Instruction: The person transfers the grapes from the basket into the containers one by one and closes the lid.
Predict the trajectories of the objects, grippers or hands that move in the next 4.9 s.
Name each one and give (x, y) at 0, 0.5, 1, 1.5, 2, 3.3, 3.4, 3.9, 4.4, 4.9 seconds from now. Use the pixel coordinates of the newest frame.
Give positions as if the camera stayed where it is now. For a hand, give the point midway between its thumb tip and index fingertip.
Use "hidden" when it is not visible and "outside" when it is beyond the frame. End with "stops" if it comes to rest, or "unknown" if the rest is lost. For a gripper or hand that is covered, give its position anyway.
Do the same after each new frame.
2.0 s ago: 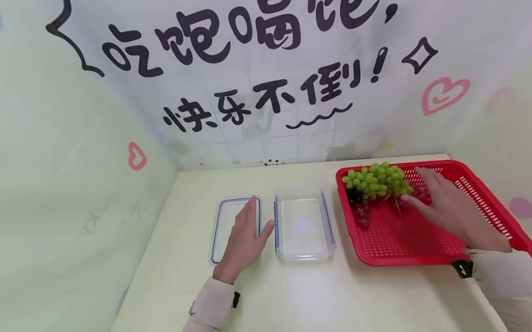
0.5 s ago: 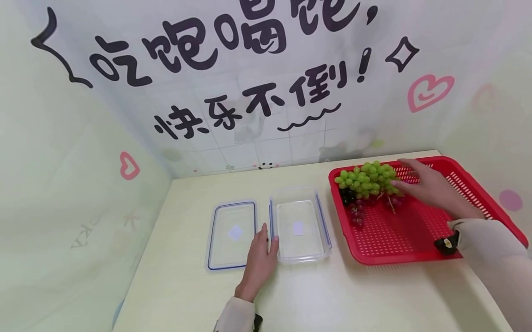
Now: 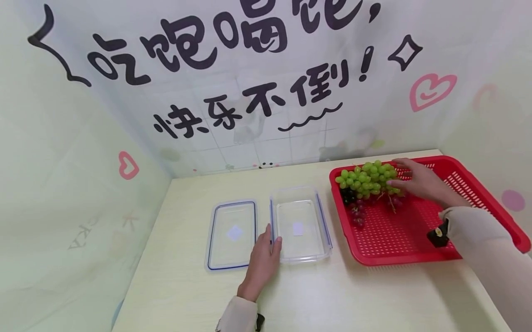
green grape bunch: (382, 176) (381, 175) (382, 176) (382, 176) (385, 176) (383, 157) (378, 155) (348, 159) (317, 169) (300, 182)
right hand: (382, 173) (374, 171) (373, 173) (375, 174) (379, 170) (376, 147) (371, 146) (343, 147) (311, 161) (296, 174)

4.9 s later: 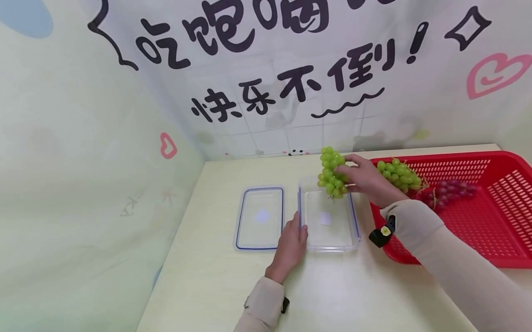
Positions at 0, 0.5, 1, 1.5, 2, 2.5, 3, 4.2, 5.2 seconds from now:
green grape bunch: (332, 172) (326, 181) (321, 187) (316, 194) (315, 199) (315, 202) (315, 204) (319, 206) (322, 206)
right hand: (329, 164) (323, 171) (317, 178) (312, 185) (311, 192) (310, 195) (310, 196) (311, 198) (315, 196)

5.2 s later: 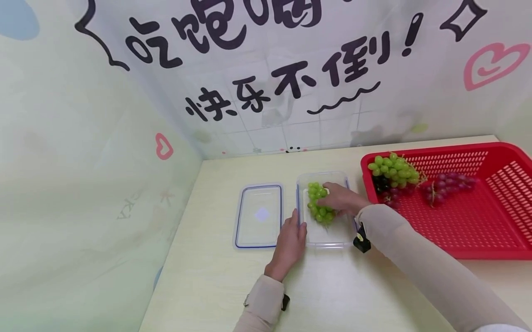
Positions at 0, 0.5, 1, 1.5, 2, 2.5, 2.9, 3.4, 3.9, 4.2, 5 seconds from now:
right hand: (313, 193) (312, 188) (315, 179) (333, 167) (362, 157) (384, 153) (394, 152) (398, 158) (389, 165) (386, 166) (385, 171)

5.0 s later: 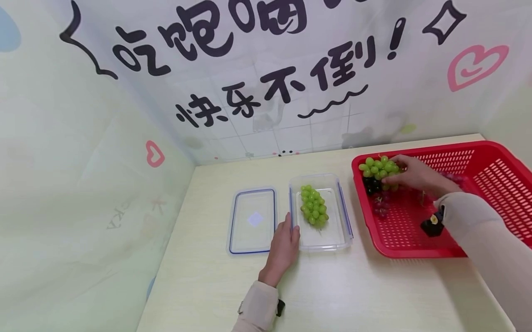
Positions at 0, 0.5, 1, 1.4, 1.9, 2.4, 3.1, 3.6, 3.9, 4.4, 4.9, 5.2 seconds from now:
green grape bunch: (382, 171) (385, 169) (390, 162) (384, 158) (361, 162) (342, 171) (323, 187) (318, 199) (318, 202) (318, 210) (320, 215) (320, 218)
right hand: (375, 172) (379, 169) (385, 161) (377, 157) (355, 160) (337, 170) (319, 185) (313, 196) (314, 201) (312, 207) (314, 212) (313, 214)

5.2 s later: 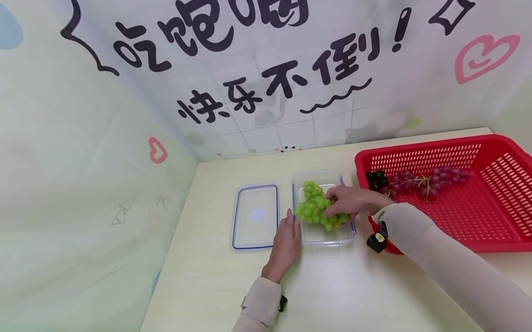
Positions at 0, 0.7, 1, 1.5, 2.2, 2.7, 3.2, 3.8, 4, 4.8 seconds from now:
green grape bunch: (322, 215) (324, 226) stops
small black grape bunch: (377, 180) (377, 180) (377, 180) (377, 180) (377, 180) (377, 180) (379, 180) (384, 174) (384, 171) (377, 151)
right hand: (316, 210) (315, 207) (317, 202) (326, 186) (371, 162) (366, 174) (362, 184) (367, 177) (367, 173) (364, 149)

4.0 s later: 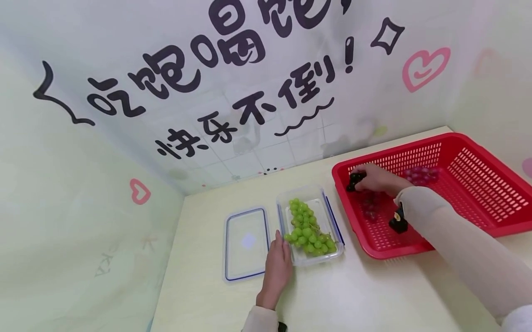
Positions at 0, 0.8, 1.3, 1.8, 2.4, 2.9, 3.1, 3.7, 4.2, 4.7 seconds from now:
small black grape bunch: (356, 180) (346, 162) (322, 171) (311, 185) (310, 193) (311, 195) stops
right hand: (343, 183) (335, 161) (311, 171) (299, 184) (297, 188) (297, 189) (298, 190) (300, 187) (304, 178) (318, 169)

